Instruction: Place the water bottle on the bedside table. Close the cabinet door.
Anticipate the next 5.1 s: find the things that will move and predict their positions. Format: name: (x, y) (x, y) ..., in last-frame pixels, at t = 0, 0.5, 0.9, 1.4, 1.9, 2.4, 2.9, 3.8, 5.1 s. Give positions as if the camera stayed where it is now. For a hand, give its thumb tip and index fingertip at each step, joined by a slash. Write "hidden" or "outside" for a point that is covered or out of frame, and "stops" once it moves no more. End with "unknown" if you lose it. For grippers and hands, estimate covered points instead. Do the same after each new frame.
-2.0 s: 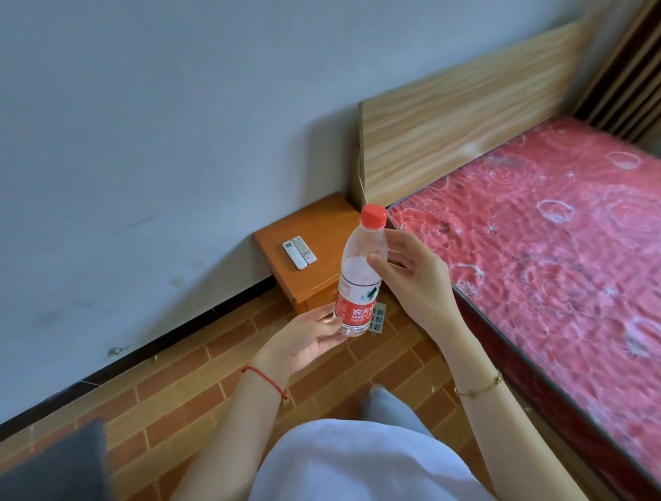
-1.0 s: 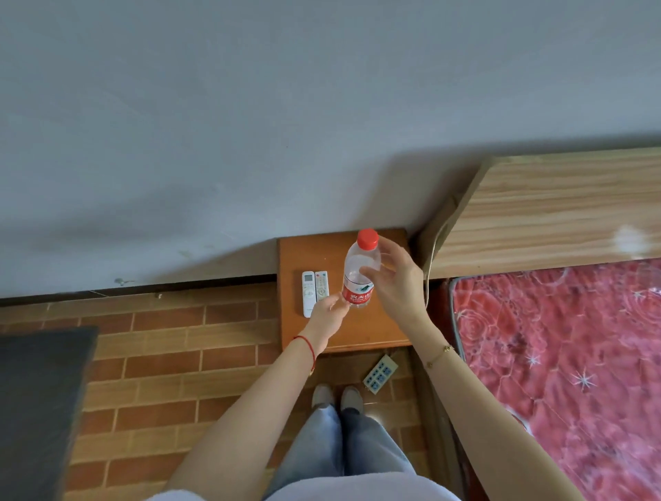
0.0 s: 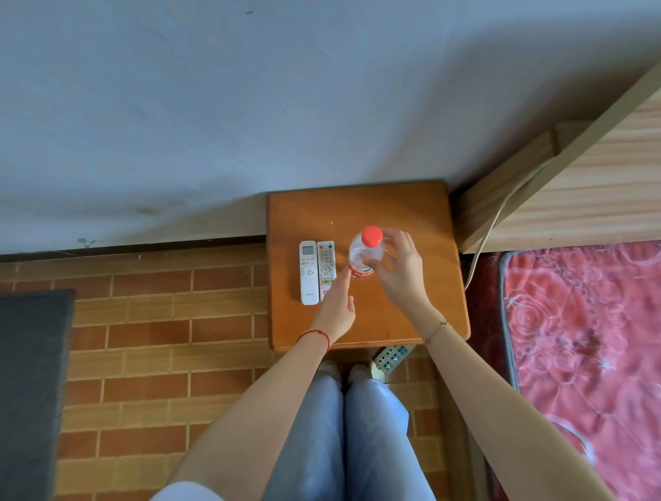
left hand: (351, 295)/(349, 261) (336, 315)/(330, 282) (307, 343)/(301, 297) (228, 470)/(211, 388) outside outside unknown
right hand: (365, 259)/(377, 234) (373, 286)/(395, 250) (409, 318)/(440, 265) (440, 442)/(472, 356) outside/(364, 391) outside outside unknown

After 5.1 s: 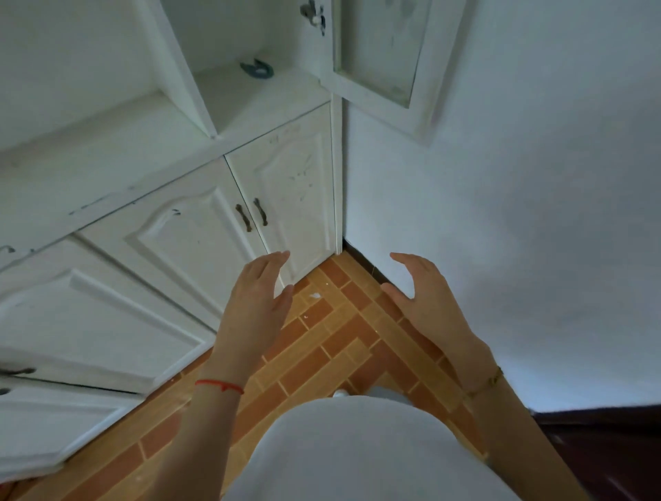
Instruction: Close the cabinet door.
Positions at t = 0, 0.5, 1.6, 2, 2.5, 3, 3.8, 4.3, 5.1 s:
white glass-paneled cabinet door: (387, 46) (387, 46) (387, 46) (387, 46) (387, 46) outside outside outside outside
left hand: (289, 286)/(286, 251) (313, 207)/(309, 180) (366, 80)/(363, 49) outside outside outside outside outside outside
right hand: (386, 282)/(391, 255) (386, 205)/(390, 184) (419, 84)/(426, 62) outside outside outside outside outside outside

